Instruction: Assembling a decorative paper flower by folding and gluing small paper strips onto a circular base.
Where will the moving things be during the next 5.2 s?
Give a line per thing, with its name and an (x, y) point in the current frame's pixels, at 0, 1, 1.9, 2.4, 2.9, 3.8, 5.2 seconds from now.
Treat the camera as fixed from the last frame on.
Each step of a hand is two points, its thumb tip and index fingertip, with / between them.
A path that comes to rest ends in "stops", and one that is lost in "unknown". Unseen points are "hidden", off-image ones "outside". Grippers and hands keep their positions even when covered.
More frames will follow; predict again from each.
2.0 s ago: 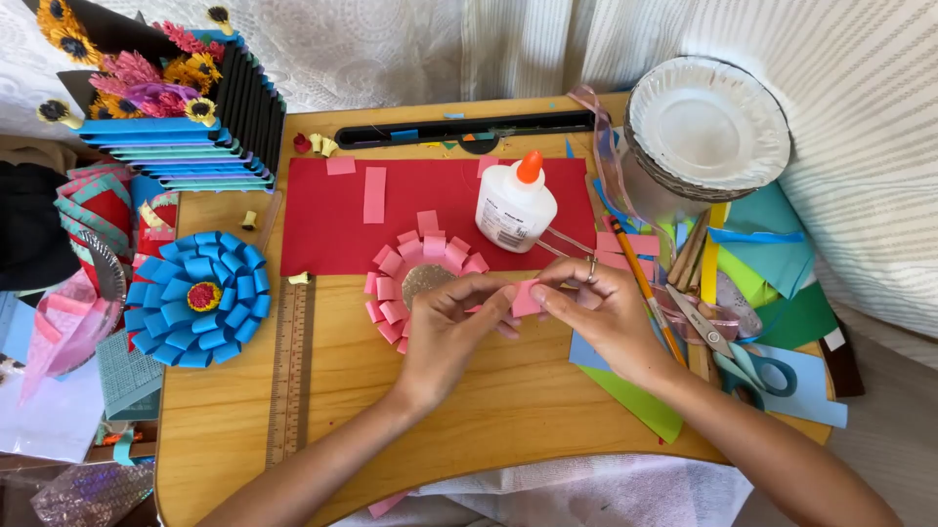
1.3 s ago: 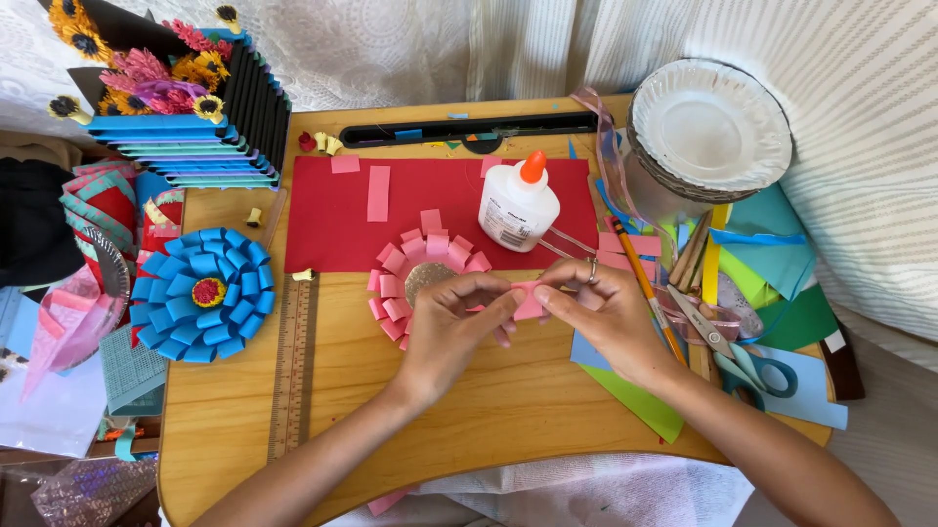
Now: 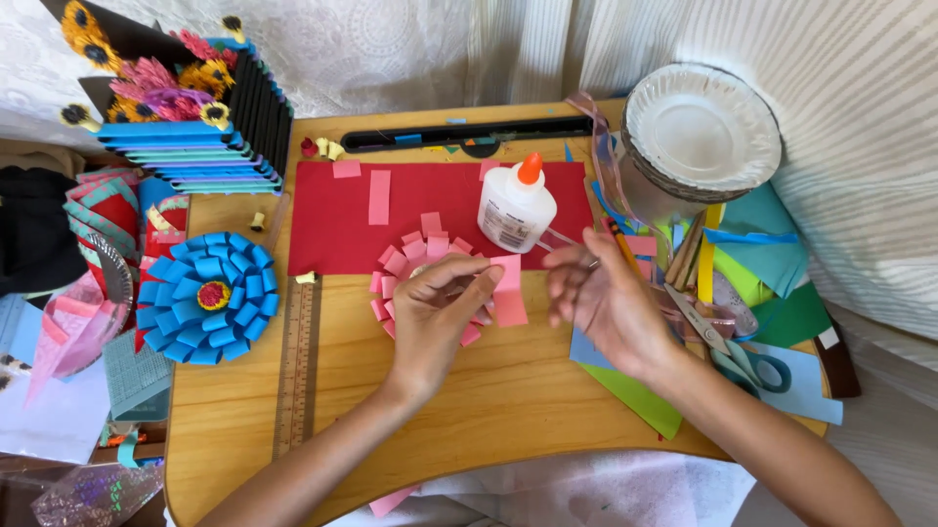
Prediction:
pink paper strip: (507, 290) (472, 285) (549, 336) (548, 341) (548, 341) (554, 348) (547, 334)
white glue bottle with orange cap: (516, 206) (525, 246) (739, 309) (704, 288) (699, 286) (635, 204) (548, 183)
left hand: (496, 278)/(500, 269) (467, 255)/(468, 268) (535, 320)/(542, 306) (534, 322)/(540, 305) (535, 322)/(540, 302) (543, 333)/(551, 323) (532, 325)/(539, 307)
right hand: (588, 231)/(547, 262) (543, 203)/(524, 213) (724, 338)/(771, 269) (693, 308)/(736, 248) (685, 308)/(723, 250) (618, 206)/(590, 213) (585, 284)/(560, 249)

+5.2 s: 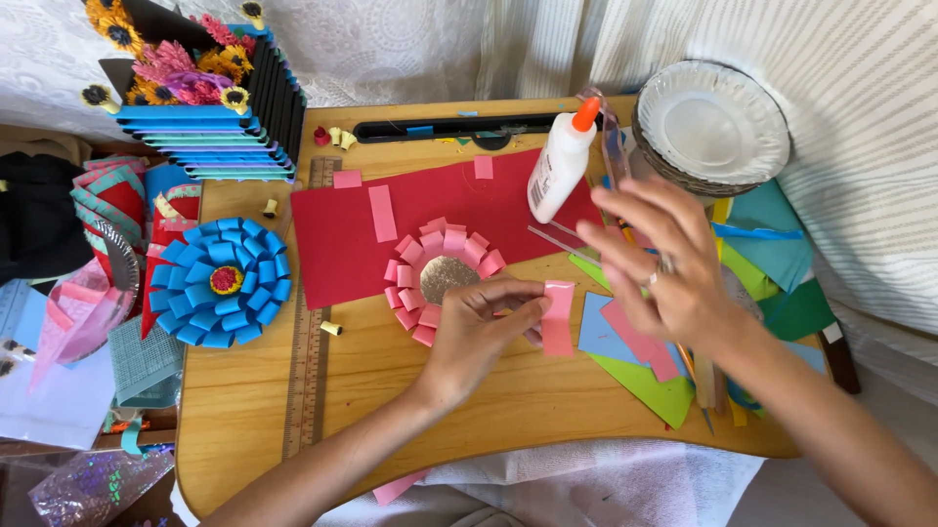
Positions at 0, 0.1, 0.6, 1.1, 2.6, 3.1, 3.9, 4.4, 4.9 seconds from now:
right hand: (599, 267)/(575, 232) (590, 327)/(566, 277) (572, 348)/(550, 289) (581, 350)/(556, 290) (591, 346)/(569, 291) (583, 350)/(556, 298) (606, 320)/(586, 287) (588, 324)/(625, 277) (578, 305)/(620, 250)

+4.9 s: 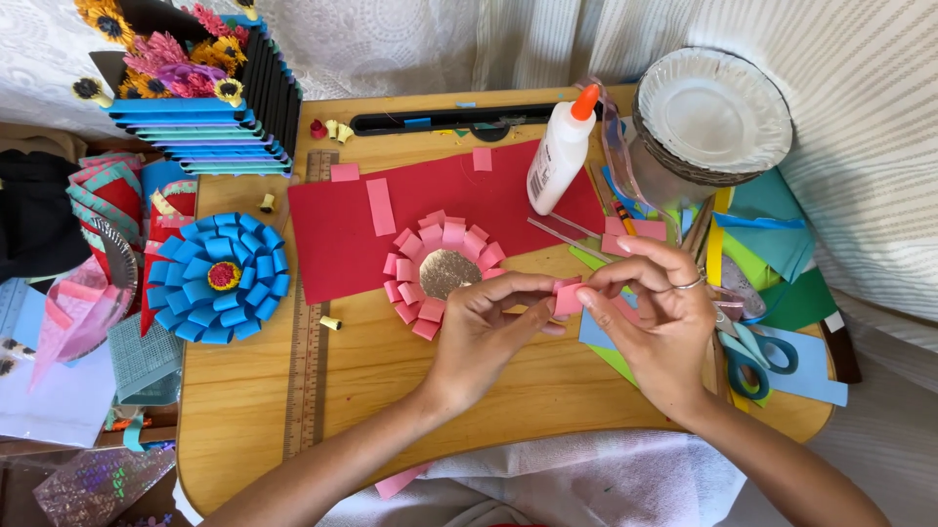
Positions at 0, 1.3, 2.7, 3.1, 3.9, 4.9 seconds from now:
pink paper strip: (569, 299) (566, 296) (559, 306) (563, 311) (563, 315) (570, 329)
left hand: (558, 305)/(563, 285) (565, 305)/(559, 288) (555, 301)/(554, 294) (561, 310)/(558, 293) (558, 312)/(557, 304) (577, 330)/(586, 318)
right hand: (576, 295)/(617, 238) (570, 294)/(604, 232) (571, 301)/(596, 233) (566, 306)/(593, 240) (561, 312)/(596, 251) (577, 330)/(623, 269)

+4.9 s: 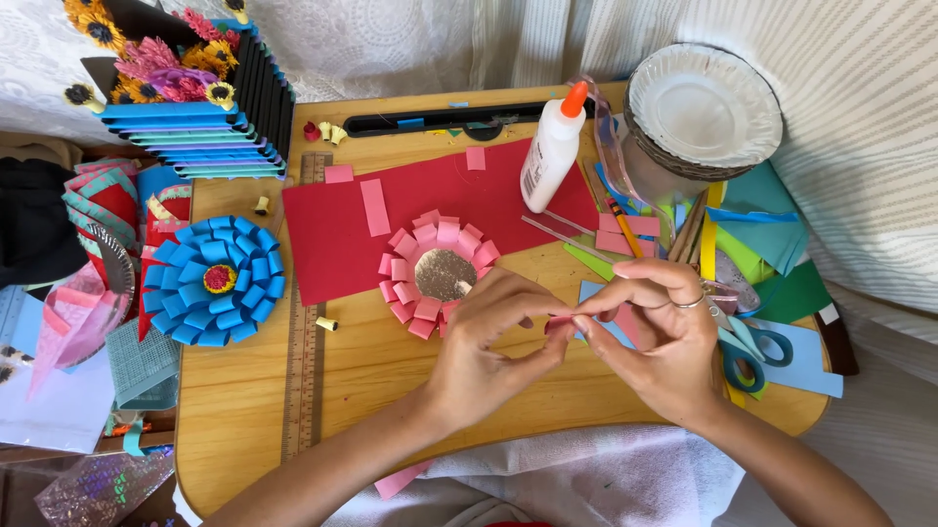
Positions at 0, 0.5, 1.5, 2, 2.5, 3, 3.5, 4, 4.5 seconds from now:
pink paper strip: (561, 326) (575, 321) (595, 343) (573, 314) (574, 303) (568, 297) (607, 317) (590, 352) (559, 332)
left hand: (568, 327)/(577, 315) (575, 340)/(577, 294) (576, 356)/(575, 359) (563, 323)/(559, 321) (564, 320)/(562, 316) (560, 315)/(559, 318) (569, 333)/(574, 300) (582, 372)/(605, 332) (572, 339)/(571, 328)
right hand: (569, 327)/(613, 266) (585, 315)/(616, 250) (619, 423)/(615, 426) (596, 369)/(646, 325) (579, 323)/(612, 253) (579, 319)/(613, 249) (618, 322)/(592, 235) (600, 350)/(568, 244) (585, 334)/(639, 285)

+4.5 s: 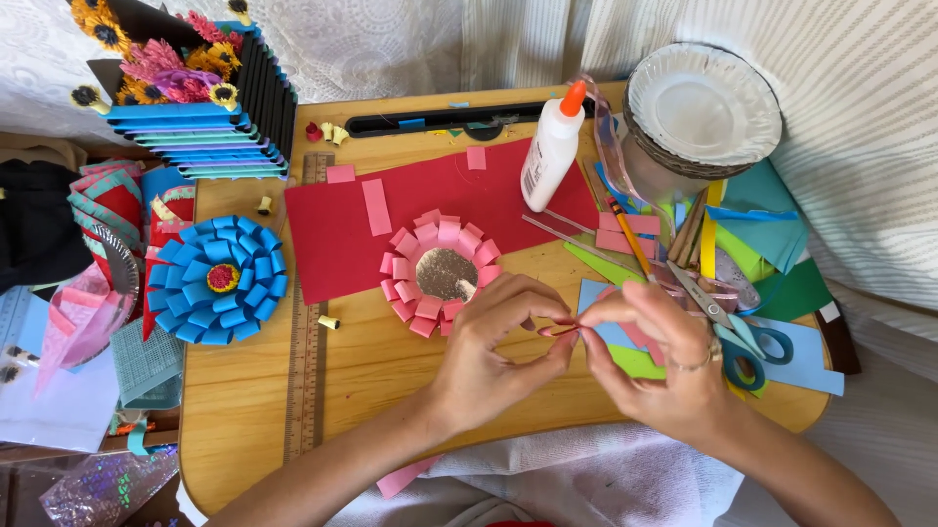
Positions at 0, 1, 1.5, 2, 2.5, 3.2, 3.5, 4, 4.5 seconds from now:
pink paper strip: (560, 328) (558, 315) (551, 310) (543, 304) (546, 304) (547, 315) (543, 303) (547, 306) (547, 314)
left hand: (572, 335)/(572, 324) (560, 319)/(562, 321) (554, 307)/(555, 305) (546, 298)/(553, 291) (546, 298)/(556, 294) (547, 306)/(551, 306) (539, 306)/(543, 295) (540, 308)/(546, 297) (547, 311)/(550, 300)
right hand: (585, 331)/(638, 280) (583, 318)/(614, 242) (607, 330)/(579, 300) (612, 335)/(564, 306) (611, 341)/(564, 303) (592, 339)/(557, 295) (600, 341)/(549, 313) (606, 346)/(554, 321) (606, 330)/(552, 301)

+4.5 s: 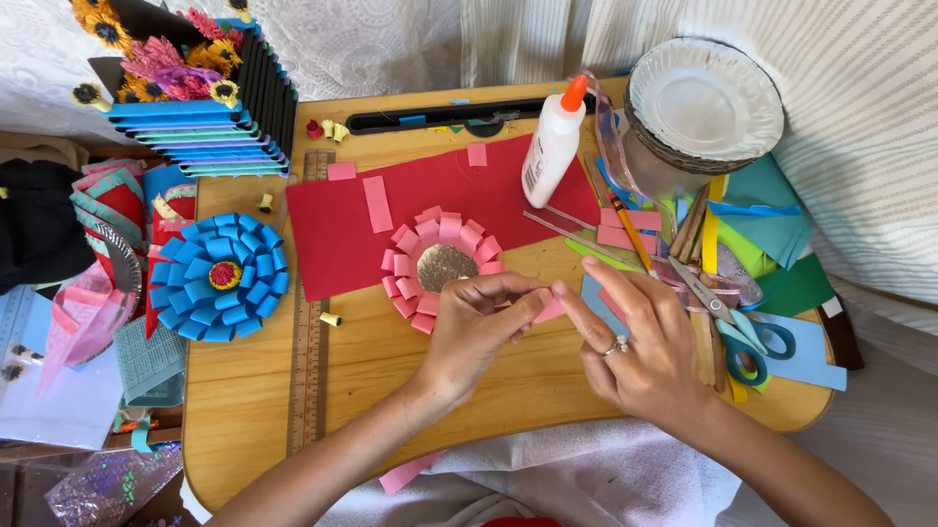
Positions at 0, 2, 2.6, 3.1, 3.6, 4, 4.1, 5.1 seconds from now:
pink paper strip: (547, 305) (374, 41) (549, 229) (552, 250) (521, 290) (531, 293) (534, 291) (522, 297)
pink paper flower on round base: (443, 268) (443, 268) (443, 268) (444, 284) (506, 333) (514, 338) stops
right hand: (605, 320)/(551, 291) (395, 42)/(411, 20) (565, 234)/(550, 196) (564, 255)/(553, 217) (528, 285)/(504, 250) (546, 296)/(519, 266) (550, 296)/(524, 269) (533, 300)/(505, 275)

